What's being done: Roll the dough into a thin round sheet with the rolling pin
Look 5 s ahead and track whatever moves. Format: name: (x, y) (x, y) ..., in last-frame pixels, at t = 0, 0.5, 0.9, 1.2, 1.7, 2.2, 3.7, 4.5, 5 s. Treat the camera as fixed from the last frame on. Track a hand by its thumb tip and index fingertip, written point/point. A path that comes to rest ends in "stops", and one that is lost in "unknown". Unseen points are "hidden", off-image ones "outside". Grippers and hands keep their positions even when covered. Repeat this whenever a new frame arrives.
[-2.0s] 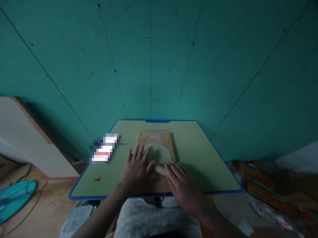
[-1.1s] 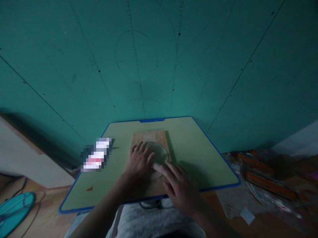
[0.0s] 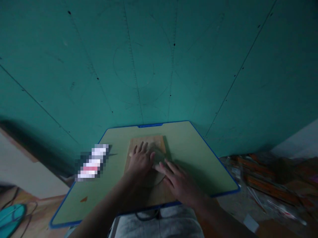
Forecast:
wooden rolling pin: (154, 166) (161, 154) (156, 169) (148, 166) (160, 167) (142, 164) (148, 165) (148, 168) (141, 171)
left hand: (153, 154)/(154, 151) (164, 134)/(162, 135) (147, 182)/(151, 170) (140, 193)/(146, 171) (183, 199)/(185, 188) (138, 185)/(149, 170) (140, 161)/(132, 152) (138, 162)/(136, 152) (137, 158)/(140, 148)

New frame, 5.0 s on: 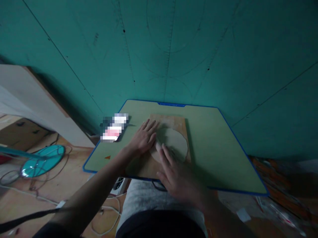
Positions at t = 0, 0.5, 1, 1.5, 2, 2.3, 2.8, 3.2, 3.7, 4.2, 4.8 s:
wooden rolling pin: (158, 147) (167, 149) (158, 163) (166, 160) (164, 141) (163, 135) (166, 140) (163, 132) (173, 144) (175, 134) (177, 134)
left hand: (155, 134)/(158, 125) (163, 131)/(164, 127) (144, 159)/(145, 150) (147, 163)/(154, 157) (158, 135)/(152, 127) (154, 127)/(151, 124) (162, 137)/(155, 127) (157, 120)/(152, 120) (170, 136)/(167, 126) (176, 121)/(172, 119) (181, 121)/(180, 119)
right hand: (159, 170)/(157, 147) (168, 163)/(166, 143) (166, 171)/(169, 153) (185, 159)/(184, 151) (173, 124)/(172, 125) (174, 117)/(171, 120) (172, 129)/(173, 127) (172, 115)/(171, 117) (178, 149)/(180, 136) (185, 133)/(184, 130) (187, 135)/(186, 130)

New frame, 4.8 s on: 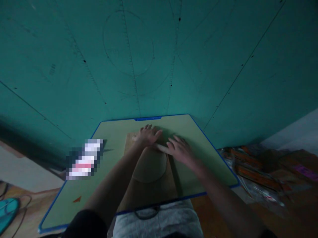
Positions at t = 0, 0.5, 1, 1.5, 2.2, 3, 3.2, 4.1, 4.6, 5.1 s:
wooden rolling pin: (158, 147) (154, 160) (146, 149) (145, 148) (129, 167) (153, 157) (153, 163) (176, 174) (147, 175) (106, 160)
left hand: (159, 134)/(159, 131) (146, 159)/(145, 152) (141, 147)/(134, 138) (140, 143)/(133, 136) (126, 179)/(124, 166) (161, 188)/(170, 171) (156, 188)/(168, 173) (166, 210)/(187, 206) (128, 189)/(136, 180) (106, 182)/(108, 177)
right hand: (167, 146)/(166, 141) (160, 169)/(160, 154) (148, 142)/(152, 134) (148, 138)/(151, 133) (117, 150)/(118, 140) (150, 144)/(146, 142) (135, 143)/(136, 141) (181, 152)/(176, 157) (167, 161)/(163, 157) (147, 168)/(151, 150)

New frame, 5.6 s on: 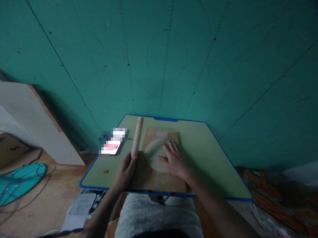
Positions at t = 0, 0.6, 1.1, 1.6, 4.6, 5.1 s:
left hand: (138, 156)/(138, 154) (138, 158)/(139, 155) (138, 158)/(137, 154) (139, 158)/(138, 154) (134, 157)/(134, 157) (133, 157)/(132, 157)
right hand: (158, 157)/(163, 145) (165, 157)/(165, 144) (234, 145)/(230, 142) (185, 150)/(182, 142) (262, 158)/(240, 160) (259, 155)/(223, 143)

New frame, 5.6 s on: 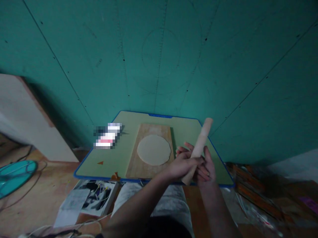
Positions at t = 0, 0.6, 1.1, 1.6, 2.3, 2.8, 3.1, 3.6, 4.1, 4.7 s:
wooden rolling pin: (198, 151) (156, 156) (147, 148) (143, 139) (157, 154) (163, 163) (165, 169) (165, 173) (179, 176) (246, 211)
left hand: (208, 162)/(207, 164) (149, 165)/(149, 163) (139, 153)/(143, 148) (139, 134)/(137, 131) (146, 159)/(148, 154) (153, 171)/(152, 166) (152, 174)/(151, 172) (151, 176)/(144, 182) (167, 177)/(159, 183) (227, 202)/(215, 203)
right hand: (202, 146)/(183, 145) (174, 155)/(171, 146) (154, 145)/(155, 143) (146, 127)/(147, 125) (165, 157)/(166, 153) (177, 161)/(176, 156) (176, 168)/(182, 169) (177, 171)/(179, 169) (192, 174)/(194, 175) (265, 217)/(263, 215)

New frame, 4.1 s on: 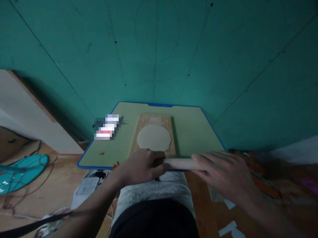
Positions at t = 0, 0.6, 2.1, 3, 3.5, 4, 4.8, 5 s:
wooden rolling pin: (179, 164) (247, 193) hidden (145, 144) (152, 137) (148, 143) (158, 145) (154, 153)
left hand: (167, 165)/(159, 171) (228, 186)/(216, 187) (142, 119)/(149, 122) (132, 151)/(135, 143) (147, 134)/(147, 128) (133, 153)/(138, 142) (180, 171)/(182, 160) (171, 182)/(174, 167)
right hand: (193, 161)/(194, 162) (266, 199)/(264, 197) unknown

